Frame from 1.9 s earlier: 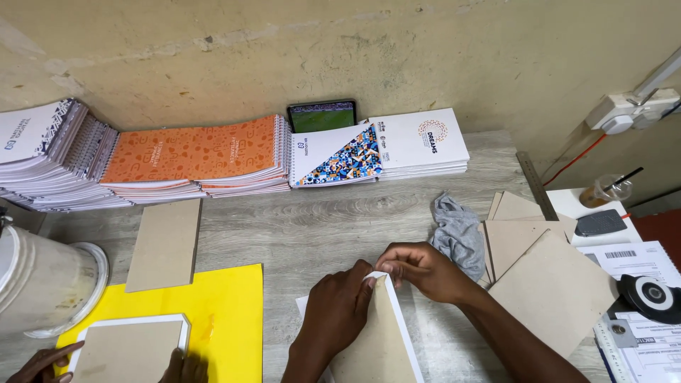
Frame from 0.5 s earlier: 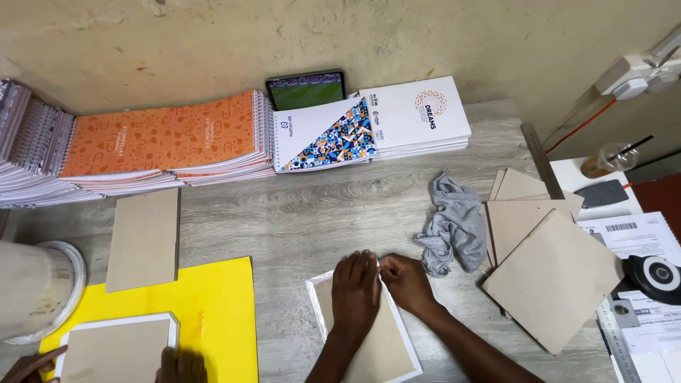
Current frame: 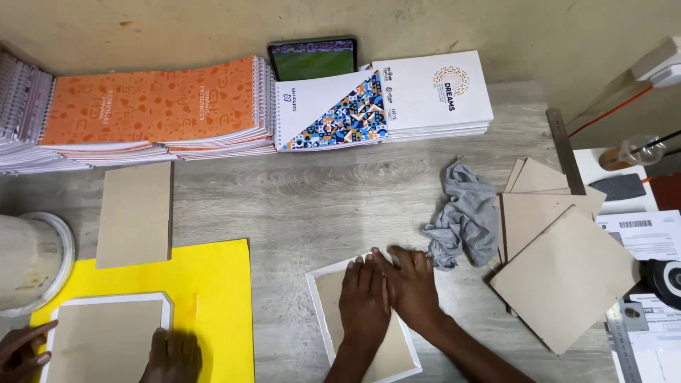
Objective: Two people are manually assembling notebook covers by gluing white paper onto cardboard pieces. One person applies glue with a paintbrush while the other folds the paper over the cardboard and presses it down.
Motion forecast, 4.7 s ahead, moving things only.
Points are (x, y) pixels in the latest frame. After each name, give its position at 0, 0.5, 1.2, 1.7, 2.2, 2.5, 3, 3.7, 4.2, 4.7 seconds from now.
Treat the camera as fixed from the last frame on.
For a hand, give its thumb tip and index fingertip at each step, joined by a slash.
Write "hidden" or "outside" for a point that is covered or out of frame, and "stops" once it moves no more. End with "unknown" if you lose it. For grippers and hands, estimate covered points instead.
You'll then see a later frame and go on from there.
cardboard cover with folded white paper edges: (364, 324) (363, 323) (365, 321) (357, 319) (357, 320) (366, 328) (387, 329) (336, 290) (370, 366) (380, 362)
grey cloth rag: (464, 216) (464, 216) (418, 212) (392, 217) (427, 214) (470, 228) (451, 246) stops
left hand: (384, 275)/(380, 260) (385, 281)/(374, 256) (367, 282)/(327, 263) (343, 284)/(327, 274) (338, 294)/(328, 280) (320, 320)/(303, 300) (338, 320)/(339, 310) (348, 312)/(360, 300) (385, 300)/(376, 264) (400, 296)/(399, 304)
right hand: (387, 270)/(378, 248) (436, 267)/(432, 249) (354, 253)/(357, 258) (323, 265)/(330, 268) (399, 260)/(401, 263) (457, 308)/(447, 271) (431, 311)/(437, 325) (389, 293)/(377, 288) (393, 294)/(375, 297) (399, 294)/(427, 318)

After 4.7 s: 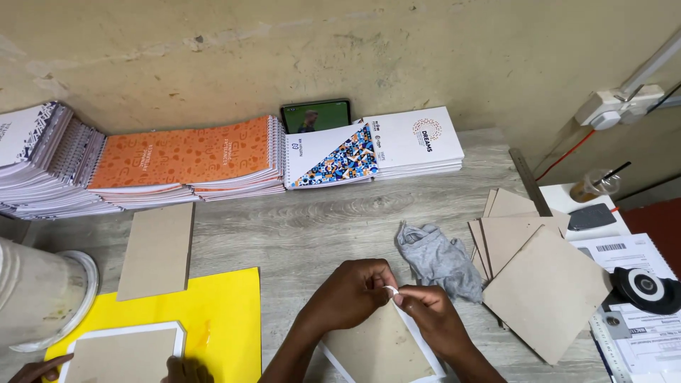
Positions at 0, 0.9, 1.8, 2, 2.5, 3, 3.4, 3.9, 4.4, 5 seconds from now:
cardboard cover with folded white paper edges: (378, 346) (378, 350) (381, 350) (384, 346) (389, 349) stops
right hand: (392, 296)/(418, 316) (390, 298)/(413, 318) (390, 302)/(405, 324) (394, 299)/(402, 321) (396, 298)/(414, 317) (399, 295)/(405, 314) (399, 299)/(419, 320) (395, 307)/(415, 327) (396, 306)/(404, 325) (399, 300)/(403, 319)

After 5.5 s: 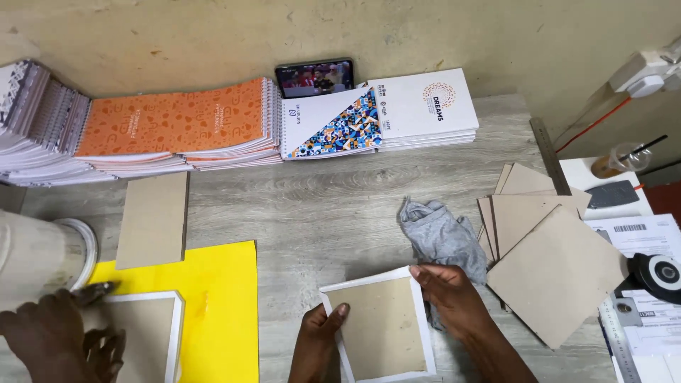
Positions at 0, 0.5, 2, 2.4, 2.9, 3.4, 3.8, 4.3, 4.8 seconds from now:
cardboard cover with folded white paper edges: (379, 328) (361, 325) (341, 338) (335, 338) (344, 328) (347, 331) (357, 339) stops
left hand: (346, 307)/(355, 302) (330, 304)/(342, 311) (320, 290)/(318, 311) (314, 294)/(306, 316) (298, 285)/(307, 307) (291, 295)/(295, 318) (309, 312)/(319, 303) (345, 316)/(340, 299) (338, 323)/(339, 292)
right hand: (414, 266)/(409, 281) (388, 262)/(381, 268) (321, 293)/(316, 290) (300, 301)/(302, 294) (326, 270)/(314, 263) (368, 270)/(371, 283) (372, 286)/(368, 286) (366, 317)/(361, 287) (425, 312)/(421, 291)

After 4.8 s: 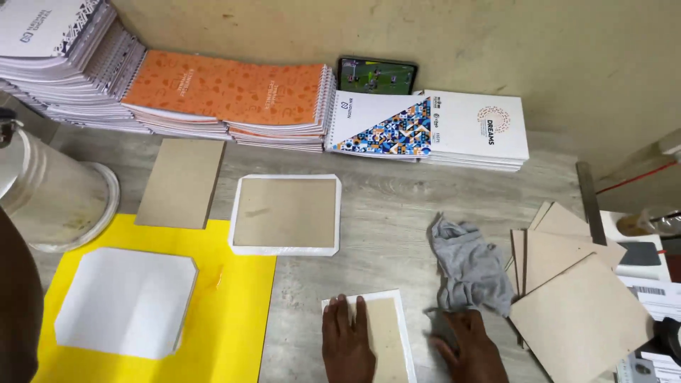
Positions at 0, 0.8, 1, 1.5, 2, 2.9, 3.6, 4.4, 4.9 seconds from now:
cardboard cover with folded white paper edges: (370, 346) (368, 352) (367, 348) (365, 353) (366, 360) (376, 350) (369, 359) (412, 336) (409, 299)
grey cloth rag: (469, 269) (418, 266) (396, 267) (447, 260) (388, 267) (470, 273) (392, 265) (487, 269) (493, 277)
left hand: (350, 328)/(358, 297) (355, 327)/(359, 301) (355, 332)/(356, 306) (354, 333)/(353, 308) (350, 330)/(350, 313) (347, 323)/(352, 295) (351, 338)/(348, 316) (388, 341)/(388, 331) (352, 308)/(361, 294)
right hand: (438, 335)/(437, 313) (365, 290)/(368, 273) (355, 303)/(358, 301) (411, 295)/(404, 290) (331, 298)/(330, 297) (430, 331)/(431, 300) (333, 303)/(332, 304) (470, 313)/(468, 305) (446, 287)/(448, 308)

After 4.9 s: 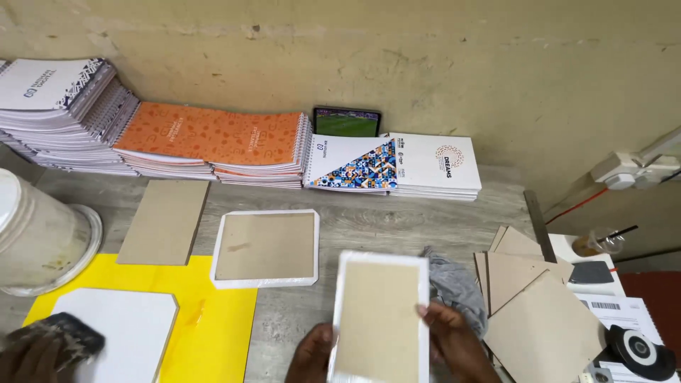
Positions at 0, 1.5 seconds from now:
cardboard cover with folded white paper edges: (381, 320) (438, 159)
left hand: (330, 333)/(339, 321) (265, 273)/(282, 269)
right hand: (415, 306)/(418, 327) (335, 247)/(326, 248)

